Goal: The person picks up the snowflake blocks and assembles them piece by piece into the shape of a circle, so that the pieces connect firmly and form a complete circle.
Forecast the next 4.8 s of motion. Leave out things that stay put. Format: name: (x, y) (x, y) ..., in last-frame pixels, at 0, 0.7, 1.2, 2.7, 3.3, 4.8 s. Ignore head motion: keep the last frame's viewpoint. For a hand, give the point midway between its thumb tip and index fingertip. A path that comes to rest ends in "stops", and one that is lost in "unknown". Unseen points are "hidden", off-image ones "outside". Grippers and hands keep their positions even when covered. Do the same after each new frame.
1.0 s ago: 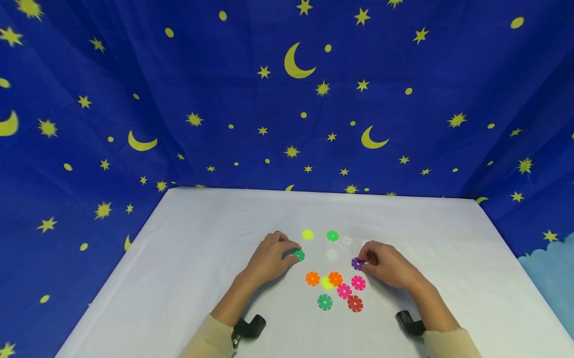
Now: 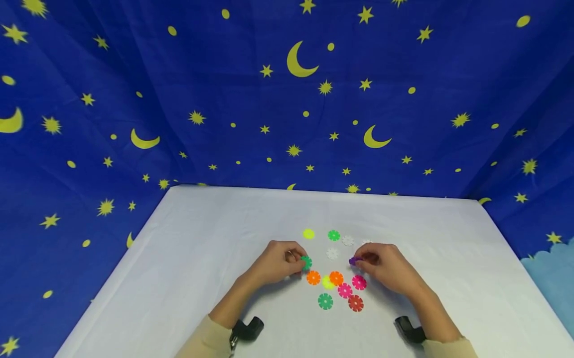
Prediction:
teal green snowflake block: (307, 264) (313, 262) (317, 263) (320, 266) (321, 266) (315, 257)
purple snowflake block: (353, 261) (341, 258) (334, 262) (328, 269) (327, 269) (327, 263)
left hand: (304, 263) (311, 260) (316, 261) (319, 265) (320, 265) (317, 261)
right hand: (354, 264) (340, 263) (333, 268) (329, 273) stops

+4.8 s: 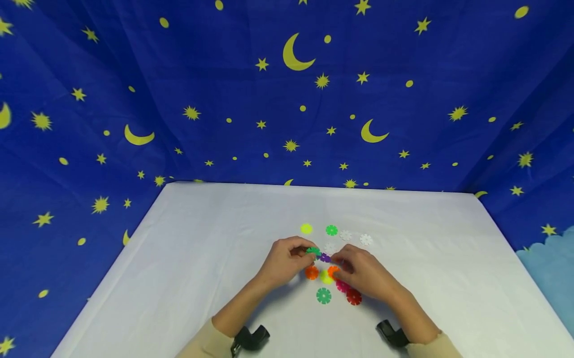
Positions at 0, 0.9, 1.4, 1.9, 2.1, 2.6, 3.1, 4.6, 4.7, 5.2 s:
purple snowflake block: (325, 258) (324, 256) (324, 256) (323, 256) (324, 256) (324, 258) (325, 260) (318, 259) (319, 260) (310, 260)
orange snowflake block: (334, 271) (335, 270) (335, 268) (337, 259) (337, 258) (337, 260) (337, 261) (324, 269) (324, 270) (312, 272)
left hand: (315, 255) (314, 254) (313, 254) (313, 254) (313, 255) (313, 256) (316, 258) (310, 247) stops
right hand: (330, 269) (332, 271) (334, 267) (337, 258) (337, 256) (338, 258) (338, 261) (332, 268) (333, 268) (345, 266)

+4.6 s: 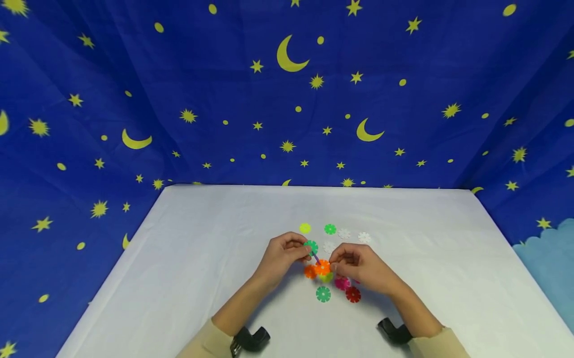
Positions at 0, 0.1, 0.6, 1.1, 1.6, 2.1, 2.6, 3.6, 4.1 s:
teal green snowflake block: (311, 248) (312, 248) (308, 248) (308, 249) (309, 251) (311, 256) (312, 257) (313, 260) (315, 263)
purple snowflake block: (317, 258) (317, 259) (308, 259) (307, 261) (308, 263) (310, 267) (310, 269) (312, 272) (314, 275)
orange snowflake block: (323, 267) (322, 268) (311, 271) (309, 272) (309, 275) (311, 279) (310, 281) (311, 284) (313, 287)
magenta snowflake block: (358, 278) (358, 278) (358, 278) (358, 278) (358, 278) (361, 276) (352, 257) (336, 247) (330, 252)
left hand: (308, 246) (308, 246) (306, 245) (305, 246) (306, 247) (309, 253) (309, 254) (312, 258) (314, 261)
right hand: (331, 267) (332, 266) (343, 264) (353, 272) (359, 276) (361, 276) (353, 259) (334, 249) (328, 254)

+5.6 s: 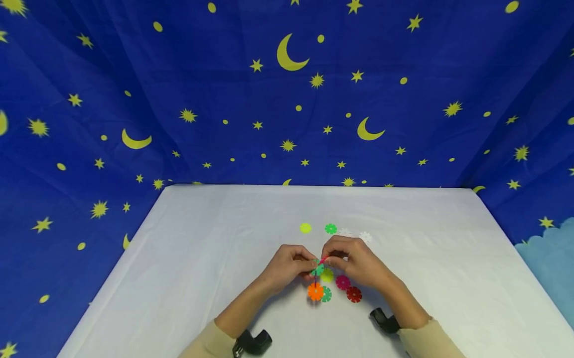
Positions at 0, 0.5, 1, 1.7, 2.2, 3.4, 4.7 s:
pink snowflake block: (343, 282) (343, 282) (343, 282) (343, 282) (342, 282) (343, 254) (334, 249)
right hand: (322, 263) (321, 259) (324, 255) (338, 269) (340, 282) (340, 251) (330, 246)

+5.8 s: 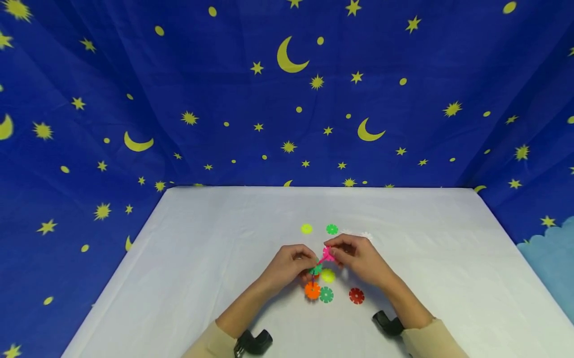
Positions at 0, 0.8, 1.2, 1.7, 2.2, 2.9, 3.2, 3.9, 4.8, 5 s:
teal green snowflake block: (316, 268) (310, 273) (307, 268) (305, 268) (305, 268) (305, 270) (305, 269) (304, 273) stops
purple snowflake block: (313, 279) (313, 286) (311, 281) (309, 281) (307, 280) (308, 281) (307, 281) (308, 285) (304, 287) (309, 287)
magenta snowflake block: (322, 261) (316, 261) (312, 257) (310, 257) (309, 256) (311, 259) (310, 260) (309, 262) stops
pink snowflake block: (328, 254) (321, 253) (315, 248) (314, 248) (314, 248) (316, 252) (316, 251) (315, 255) stops
yellow snowflake block: (328, 275) (328, 275) (328, 275) (329, 275) (331, 255) (330, 248) (330, 249) (326, 253) stops
left hand: (316, 263) (316, 257) (311, 253) (309, 252) (309, 249) (311, 253) (311, 253) (313, 256) stops
right hand: (325, 250) (319, 249) (324, 256) (328, 275) (330, 255) (328, 251) (328, 251) (324, 256) stops

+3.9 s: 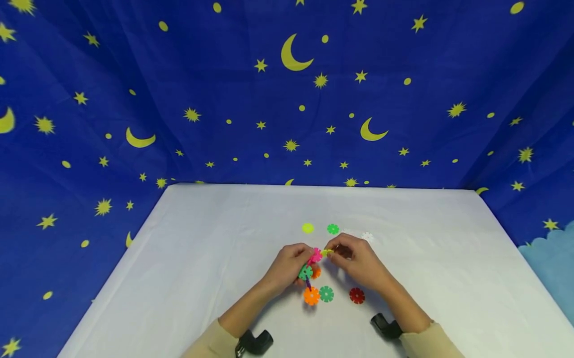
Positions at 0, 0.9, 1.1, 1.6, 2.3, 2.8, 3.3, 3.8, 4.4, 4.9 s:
teal green snowflake block: (305, 272) (303, 274) (305, 275) (302, 271) (297, 271) stops
purple snowflake block: (309, 284) (304, 286) (310, 287) (309, 282) (301, 283) (299, 283) (296, 282) (295, 283) stops
orange snowflake block: (311, 296) (308, 297) (312, 297) (315, 293) (306, 294) (304, 294) (299, 293) (298, 294) (290, 293) (293, 295)
magenta snowflake block: (310, 262) (308, 264) (310, 264) (304, 259) (299, 259) (298, 259) (298, 258) (298, 259) (299, 260) hidden
pink snowflake block: (316, 255) (314, 258) (315, 258) (308, 251) (304, 251) (303, 251) (303, 251) stops
yellow snowflake block: (327, 253) (323, 255) (324, 254) (317, 247) (314, 246) (312, 246) (312, 247) (313, 249) stops
orange snowflake block: (316, 271) (316, 271) (316, 271) (316, 271) (314, 271) (321, 262) (325, 250) (325, 250) (323, 253) (322, 254)
left hand: (314, 255) (312, 258) (312, 257) (306, 252) (302, 251) stops
right hand: (325, 255) (322, 259) (322, 256) (319, 263) (310, 273) (318, 259) (322, 246) (322, 244) (319, 248) (318, 250)

